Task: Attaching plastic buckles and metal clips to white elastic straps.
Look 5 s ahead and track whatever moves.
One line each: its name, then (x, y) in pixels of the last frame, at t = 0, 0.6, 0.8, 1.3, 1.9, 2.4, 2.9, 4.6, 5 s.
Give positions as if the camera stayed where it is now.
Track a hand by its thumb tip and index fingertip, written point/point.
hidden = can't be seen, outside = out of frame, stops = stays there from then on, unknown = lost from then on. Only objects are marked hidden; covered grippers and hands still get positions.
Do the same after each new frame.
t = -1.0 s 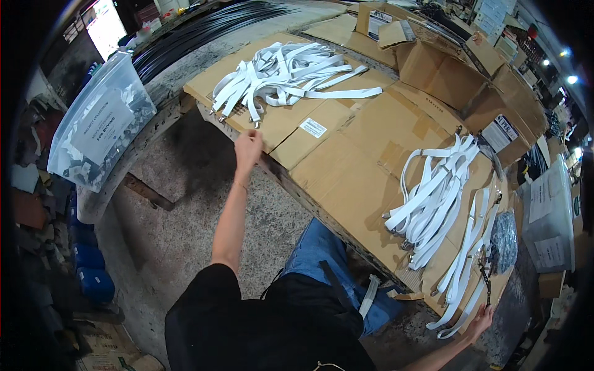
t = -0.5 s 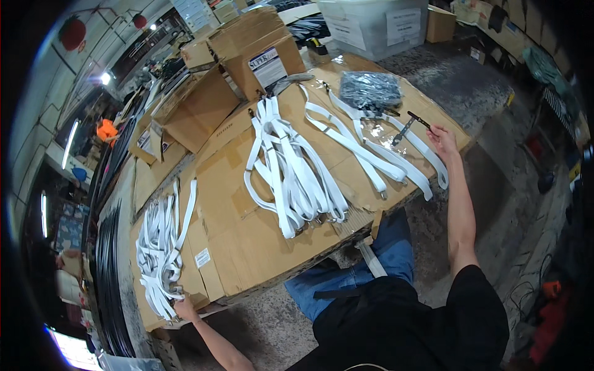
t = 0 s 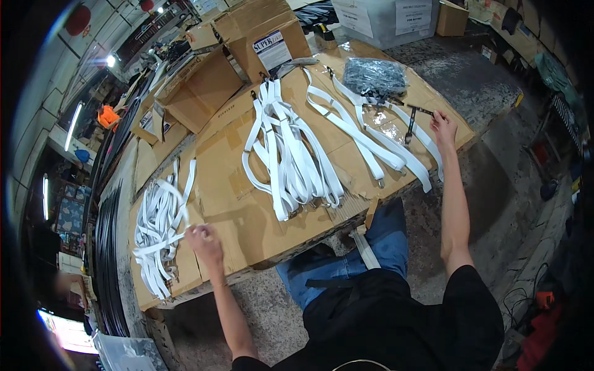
white Y-shaped elastic suspender strap: (170, 234) (205, 220) (206, 219) (206, 219) (201, 227) (201, 227) (201, 227) (207, 219) (201, 226)
black plastic buckle strip: (422, 110) (411, 117) (409, 117) (412, 109) (363, 158) (339, 186) (358, 185) (352, 234) (341, 237)
black plastic buckle strip: (410, 127) (398, 125) (397, 126) (402, 116) (381, 197) (352, 205) (325, 212) (256, 232) (256, 232)
left hand: (207, 228)/(205, 228) (253, 220)/(247, 219) (252, 219)/(246, 218) (247, 219)/(239, 215) (356, 171)/(364, 161) (332, 187)/(338, 184) (313, 191)/(319, 185) (245, 219)/(243, 207) (210, 208)/(209, 197)
right hand: (433, 115)/(433, 114) (422, 122)/(421, 120) (417, 128)/(418, 122) (411, 125)/(406, 117) (372, 170)/(363, 187) (345, 200)/(343, 216) (344, 202)/(342, 202) (350, 236)/(344, 228) (342, 240)/(341, 241)

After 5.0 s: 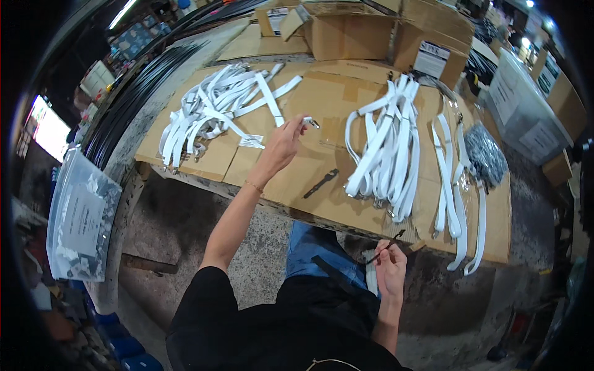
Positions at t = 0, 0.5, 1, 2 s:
white Y-shaped elastic suspender strap: (274, 134) (260, 143) (272, 184) (276, 184)
black plastic buckle strip: (385, 247) (365, 225) (304, 199) (305, 207)
left hand: (301, 128)/(308, 119) (271, 127)/(287, 129) (287, 167)/(308, 165) (286, 186)/(307, 171)
right hand: (385, 249)/(382, 249) (369, 227)/(358, 225) (310, 213)/(307, 205) (307, 213)/(303, 208)

